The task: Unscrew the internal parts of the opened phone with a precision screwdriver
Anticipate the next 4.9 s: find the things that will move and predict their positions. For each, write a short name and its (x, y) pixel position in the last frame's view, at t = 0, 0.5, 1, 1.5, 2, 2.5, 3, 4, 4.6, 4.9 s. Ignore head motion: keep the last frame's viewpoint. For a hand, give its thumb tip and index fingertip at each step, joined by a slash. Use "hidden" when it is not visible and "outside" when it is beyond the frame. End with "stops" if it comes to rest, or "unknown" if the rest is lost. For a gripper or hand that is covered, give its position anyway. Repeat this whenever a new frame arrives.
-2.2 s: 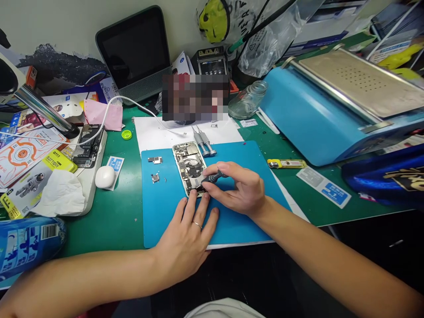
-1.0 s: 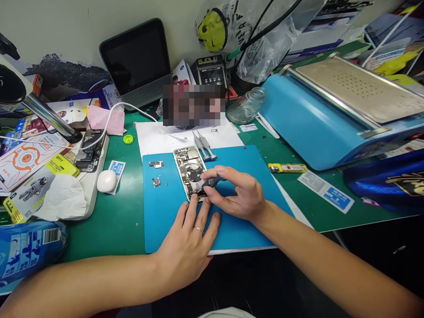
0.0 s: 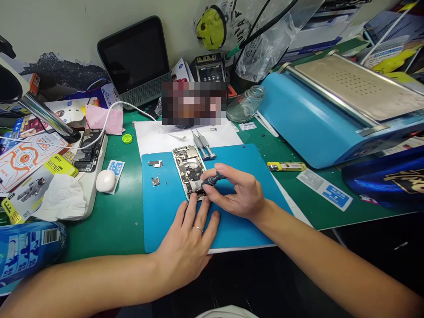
dark gray precision screwdriver: (211, 180) (215, 175) (221, 167) (222, 166) (220, 166) (234, 158) (218, 168) (215, 165) (218, 166) (222, 163)
left hand: (213, 252)/(216, 211) (213, 253)/(217, 212) (219, 256)/(217, 211) (215, 252)/(218, 212) (215, 251)/(218, 212) (222, 232)/(215, 202) (203, 204)/(196, 190) (206, 211)/(202, 193) stops
right hand: (204, 185)/(216, 170) (208, 180)/(224, 160) (214, 171)/(227, 150) (214, 171)/(226, 148) (211, 172)/(222, 150) (225, 161)/(241, 137) (211, 173)/(219, 151) (207, 173)/(216, 150) (211, 169)/(223, 147) (215, 166)/(228, 145)

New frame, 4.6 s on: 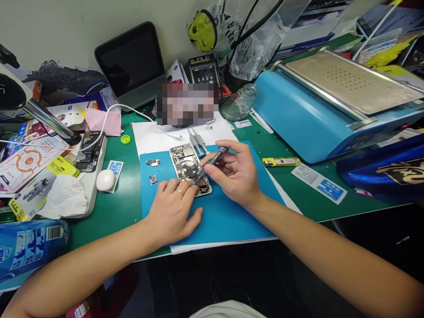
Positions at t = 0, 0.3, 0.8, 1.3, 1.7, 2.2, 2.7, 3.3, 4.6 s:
dark gray precision screwdriver: (211, 163) (215, 160) (216, 159) (215, 160) (215, 160) (214, 159) (214, 159) (213, 160) (197, 158)
left hand: (203, 208)/(199, 189) (202, 209)/(199, 190) (202, 209)/(198, 189) (203, 209)/(198, 189) (202, 209)/(197, 189) (202, 209)/(199, 189) (202, 209)/(199, 191) (206, 216)/(205, 198) (212, 256)/(219, 219)
right hand: (204, 166)/(215, 145) (208, 163)/(220, 143) (208, 163)/(221, 143) (208, 163)/(220, 143) (207, 163)/(220, 143) (206, 164)/(219, 143) (206, 164)/(218, 144) (206, 165)/(216, 145) (190, 168)/(198, 148)

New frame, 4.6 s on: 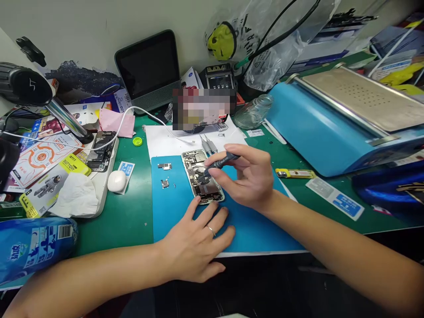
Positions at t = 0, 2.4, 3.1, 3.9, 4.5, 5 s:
dark gray precision screwdriver: (220, 163) hidden (213, 176) (212, 177) (207, 186) (207, 186)
left hand: (226, 266)/(233, 228) (224, 259)/(234, 227) stops

